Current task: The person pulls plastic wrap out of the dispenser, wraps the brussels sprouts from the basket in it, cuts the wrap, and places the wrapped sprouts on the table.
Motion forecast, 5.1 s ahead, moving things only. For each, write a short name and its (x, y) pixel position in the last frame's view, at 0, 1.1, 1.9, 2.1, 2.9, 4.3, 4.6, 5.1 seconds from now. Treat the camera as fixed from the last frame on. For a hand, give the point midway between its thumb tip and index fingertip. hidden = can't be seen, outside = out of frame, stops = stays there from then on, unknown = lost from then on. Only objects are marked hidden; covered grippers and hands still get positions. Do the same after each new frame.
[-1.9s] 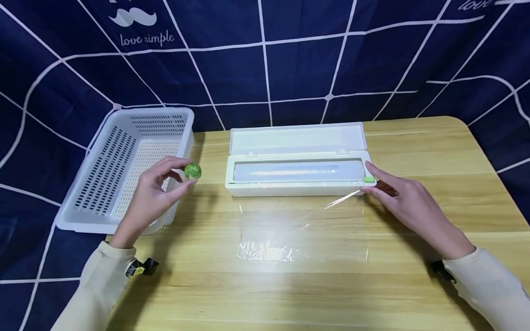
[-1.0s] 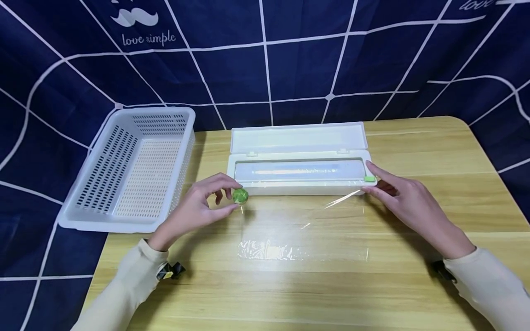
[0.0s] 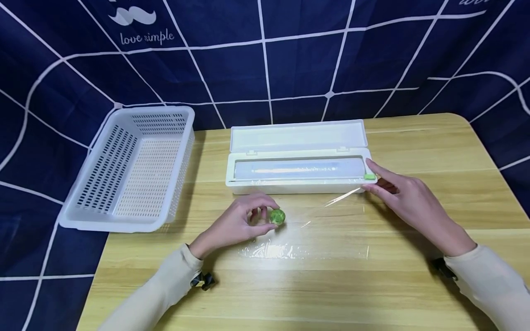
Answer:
green brussels sprout: (277, 217) (299, 233) stops
left hand: (284, 222) (308, 237) (306, 236) (304, 236) (290, 239) (257, 258) (253, 257) (250, 257)
right hand: (378, 176) (379, 175) (377, 175) (377, 175) (387, 183) (369, 252) (370, 260) (371, 260)

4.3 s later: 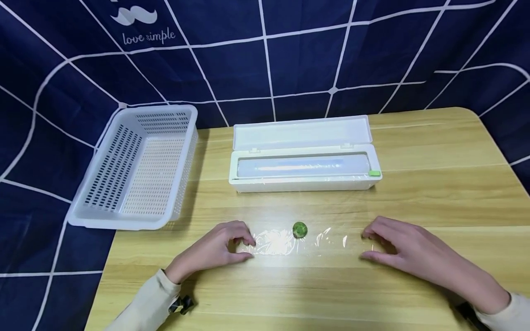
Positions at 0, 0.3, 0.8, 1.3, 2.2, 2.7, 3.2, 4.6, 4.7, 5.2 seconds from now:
left hand: (261, 256) (257, 255) (254, 255) (248, 254) (248, 253) (248, 248) (249, 241) (252, 230) stops
right hand: (373, 250) (374, 259) (375, 258) (377, 254) (381, 247) (381, 244) (382, 240) (372, 222) (373, 222) (372, 217)

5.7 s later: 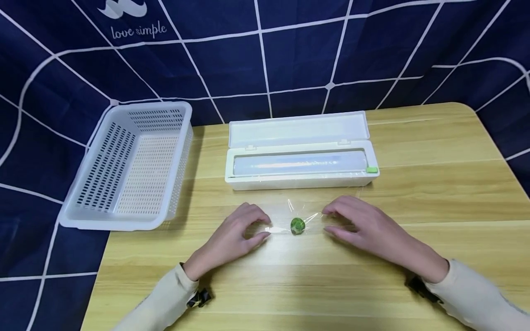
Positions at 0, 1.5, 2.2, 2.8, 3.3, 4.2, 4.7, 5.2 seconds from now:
green brussels sprout: (297, 225) (297, 223) (297, 219) (298, 214) (297, 211) (296, 208) stops
clear plastic wrap sheet: (306, 216) (301, 223) (300, 219) (299, 216) (299, 213) (297, 209) (297, 205) (307, 207)
left hand: (277, 232) (302, 225) (305, 222) (306, 217) (304, 212) (304, 208) (302, 205) (301, 205)
right hand: (332, 222) (304, 226) (304, 221) (306, 214) (304, 215) (303, 210) (306, 206) (330, 190)

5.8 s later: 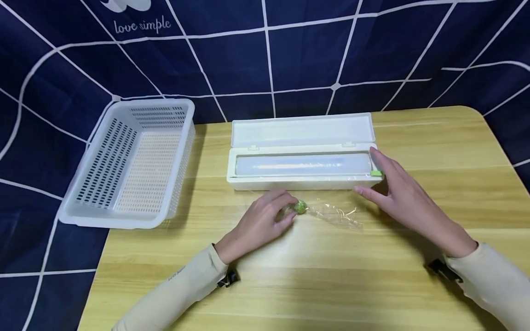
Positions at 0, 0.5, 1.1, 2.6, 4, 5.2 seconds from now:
clear plastic wrap sheet: (311, 210) (310, 212) (333, 207) stops
left hand: (305, 211) (306, 213) (321, 203) (372, 178) (387, 172) (381, 174)

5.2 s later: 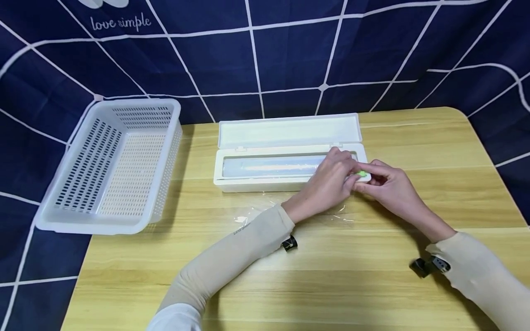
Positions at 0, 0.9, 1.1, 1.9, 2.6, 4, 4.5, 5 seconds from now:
green slide cutter: (362, 174) (357, 174) (352, 173) (340, 174) (333, 175) (314, 175) (303, 175) (296, 176)
left hand: (367, 175) (363, 175) (358, 175) (347, 177) (339, 176) (321, 177) (309, 178) (302, 179)

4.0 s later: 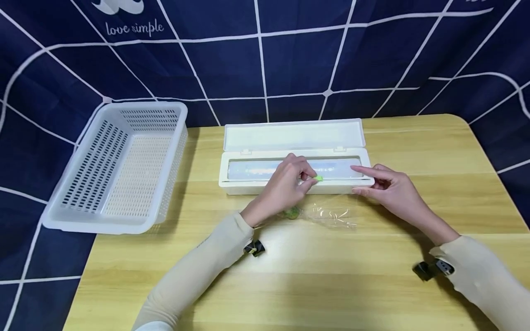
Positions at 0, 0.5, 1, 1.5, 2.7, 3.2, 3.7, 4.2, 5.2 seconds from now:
green slide cutter: (318, 178) (307, 178) (300, 179) (295, 179) (275, 178) (266, 178) (259, 179) (255, 179) (251, 179)
left hand: (325, 180) (314, 181) (306, 182) (301, 182) (281, 183) (271, 182) (263, 182) (260, 182) (256, 182)

